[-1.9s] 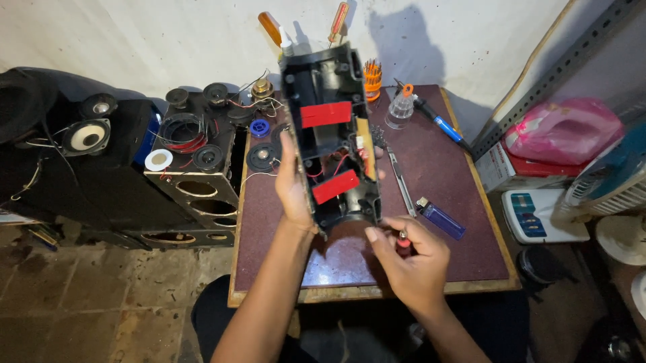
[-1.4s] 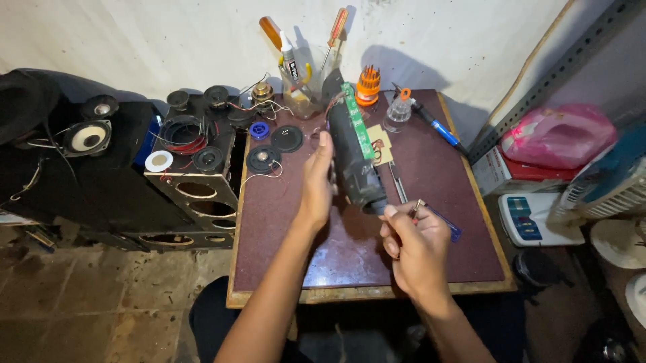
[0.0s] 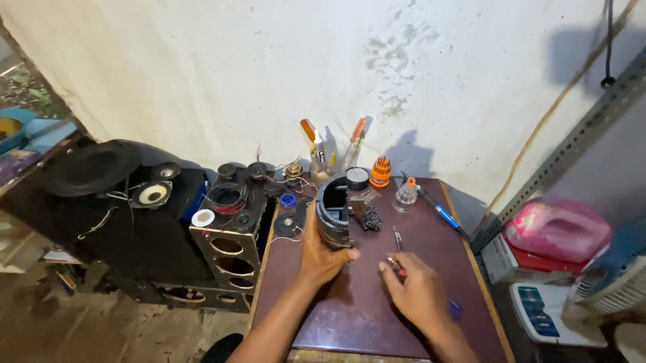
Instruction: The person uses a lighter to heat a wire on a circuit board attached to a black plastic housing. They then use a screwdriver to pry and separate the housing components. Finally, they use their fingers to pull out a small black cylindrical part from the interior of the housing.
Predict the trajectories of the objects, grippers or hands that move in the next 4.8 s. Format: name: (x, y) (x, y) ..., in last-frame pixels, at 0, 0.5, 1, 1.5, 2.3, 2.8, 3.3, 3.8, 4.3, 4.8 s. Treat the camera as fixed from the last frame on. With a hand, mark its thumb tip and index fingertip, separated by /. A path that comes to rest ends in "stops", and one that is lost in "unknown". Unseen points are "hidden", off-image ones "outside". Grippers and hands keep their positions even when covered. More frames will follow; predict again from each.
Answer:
black plastic speaker housing with circuit boards: (336, 210) (347, 232) (357, 239) (361, 242) (362, 250) (363, 240) (357, 241) (354, 254) (363, 256) (366, 256)
small red-handled screwdriver: (398, 267) (371, 276) (385, 271) stops
left hand: (358, 254)/(327, 193) (372, 261)/(333, 204) (376, 275)/(347, 213) (383, 270)/(355, 216) (388, 282)/(366, 220) (307, 245)/(281, 209) (386, 268)/(355, 204) (378, 278)/(366, 233) (393, 278)/(383, 243) (389, 275)/(387, 247)
right hand: (384, 268)/(388, 260) (371, 279)/(368, 271) (378, 285)/(386, 256) (381, 274)/(381, 267) (392, 284)/(391, 281) (396, 269)/(395, 269) (378, 272)/(376, 270) (368, 290)/(367, 284) (374, 280)/(375, 280) (380, 279)/(382, 287)

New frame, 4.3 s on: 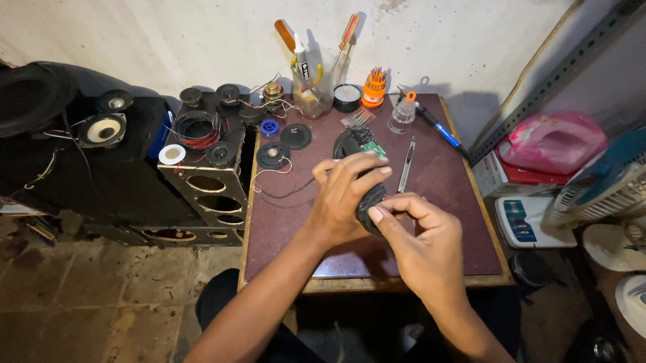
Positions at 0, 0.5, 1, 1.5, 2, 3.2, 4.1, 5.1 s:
right hand: (377, 211)/(378, 211) (384, 210)/(386, 219) (393, 204)/(392, 200) (394, 201)/(392, 200) (394, 201)/(393, 199) (401, 205)/(403, 203) (408, 202)/(411, 200) (391, 198)/(391, 191)

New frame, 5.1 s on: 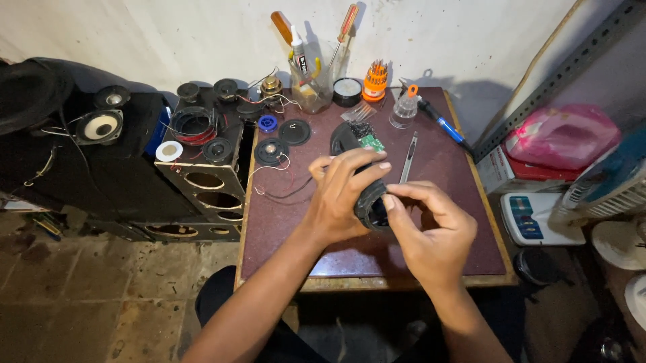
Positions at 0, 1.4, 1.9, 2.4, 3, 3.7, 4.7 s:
black plastic speaker housing with circuit boards: (364, 182) (359, 183) (375, 190) (348, 157) (333, 148) (337, 147) (369, 168)
left hand: (393, 196)/(389, 167) (382, 205)/(368, 165) (395, 210)/(386, 169) (372, 204)/(303, 114) (354, 167)/(290, 115) (322, 158)/(299, 115) (380, 242)/(351, 132)
right hand: (389, 196)/(389, 189) (382, 212)/(412, 139) (395, 210)/(391, 137) (380, 212)/(408, 126) (384, 178)/(392, 157) (389, 173)/(396, 154) (402, 180)/(405, 160)

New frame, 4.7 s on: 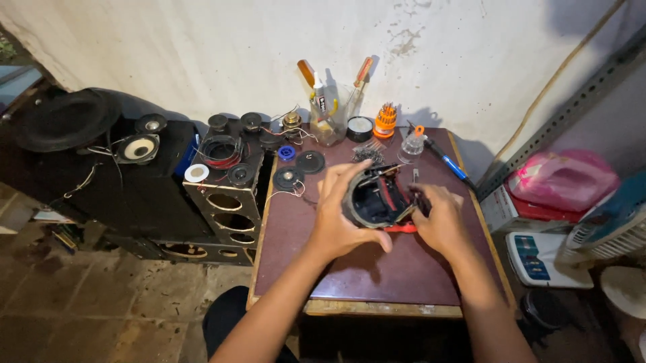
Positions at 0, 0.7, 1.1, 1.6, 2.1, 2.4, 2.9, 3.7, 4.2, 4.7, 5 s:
left hand: (388, 263)/(365, 163) (393, 258)/(356, 177) (367, 212)/(350, 191) (343, 207)/(344, 205) (333, 197)/(330, 204) (332, 196)/(326, 200) (335, 199)/(330, 196) (341, 209)/(340, 209) (345, 208)/(345, 210) (350, 207)/(346, 202) (349, 202)/(348, 201)
right hand: (409, 210)/(412, 192) (369, 261)/(373, 168) (378, 239)/(362, 178) (375, 240)/(354, 181) (364, 230)/(348, 173) (360, 228)/(348, 173) (368, 228)/(352, 175) (368, 233)/(358, 183) (368, 232)/(362, 185) (377, 234)/(361, 180) (374, 231)/(359, 177)

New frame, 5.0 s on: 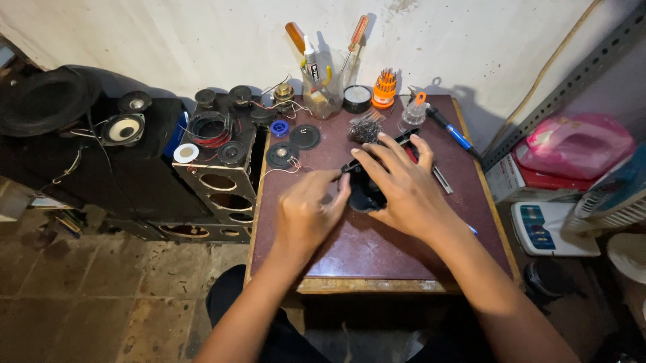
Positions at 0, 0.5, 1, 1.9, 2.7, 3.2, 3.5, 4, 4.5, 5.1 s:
right hand: (372, 208)/(354, 151) (372, 206)/(355, 149) (369, 203)/(355, 152) (361, 199)/(364, 151) (364, 198)/(360, 146) (365, 198)/(359, 149) (360, 197)/(359, 151) (362, 200)/(368, 151) stops

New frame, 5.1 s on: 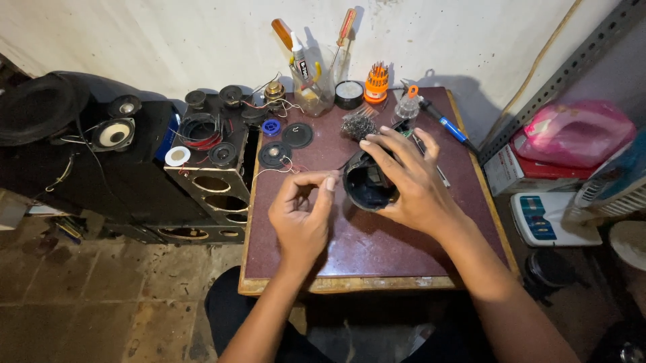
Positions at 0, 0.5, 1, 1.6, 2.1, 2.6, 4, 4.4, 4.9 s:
black plastic speaker housing with circuit boards: (376, 171) (376, 171) (374, 171) (370, 175) (356, 176) (360, 169) (348, 164) (342, 162) (342, 162)
small red-handled screwdriver: hidden hidden hidden hidden hidden hidden (393, 177) (392, 176) (407, 138)
silver utility knife: (443, 176) (443, 176) (443, 176) (443, 176) (443, 176) (443, 176) (417, 157) (407, 164) (401, 160)
left hand: (334, 178)/(330, 179) (341, 180)/(338, 173) (343, 174)/(345, 174) (328, 165)/(326, 166) (333, 133)/(362, 148) (353, 126)/(375, 146) (340, 127)/(366, 147) (331, 122)/(359, 141) (332, 122)/(360, 141)
right hand: (354, 199)/(360, 145) (354, 200)/(361, 146) (349, 196)/(352, 146) (347, 206)/(352, 149) (334, 202)/(344, 150) (343, 197)/(352, 149) (422, 167)/(424, 156) (392, 180)/(402, 170) (407, 147)/(421, 136)

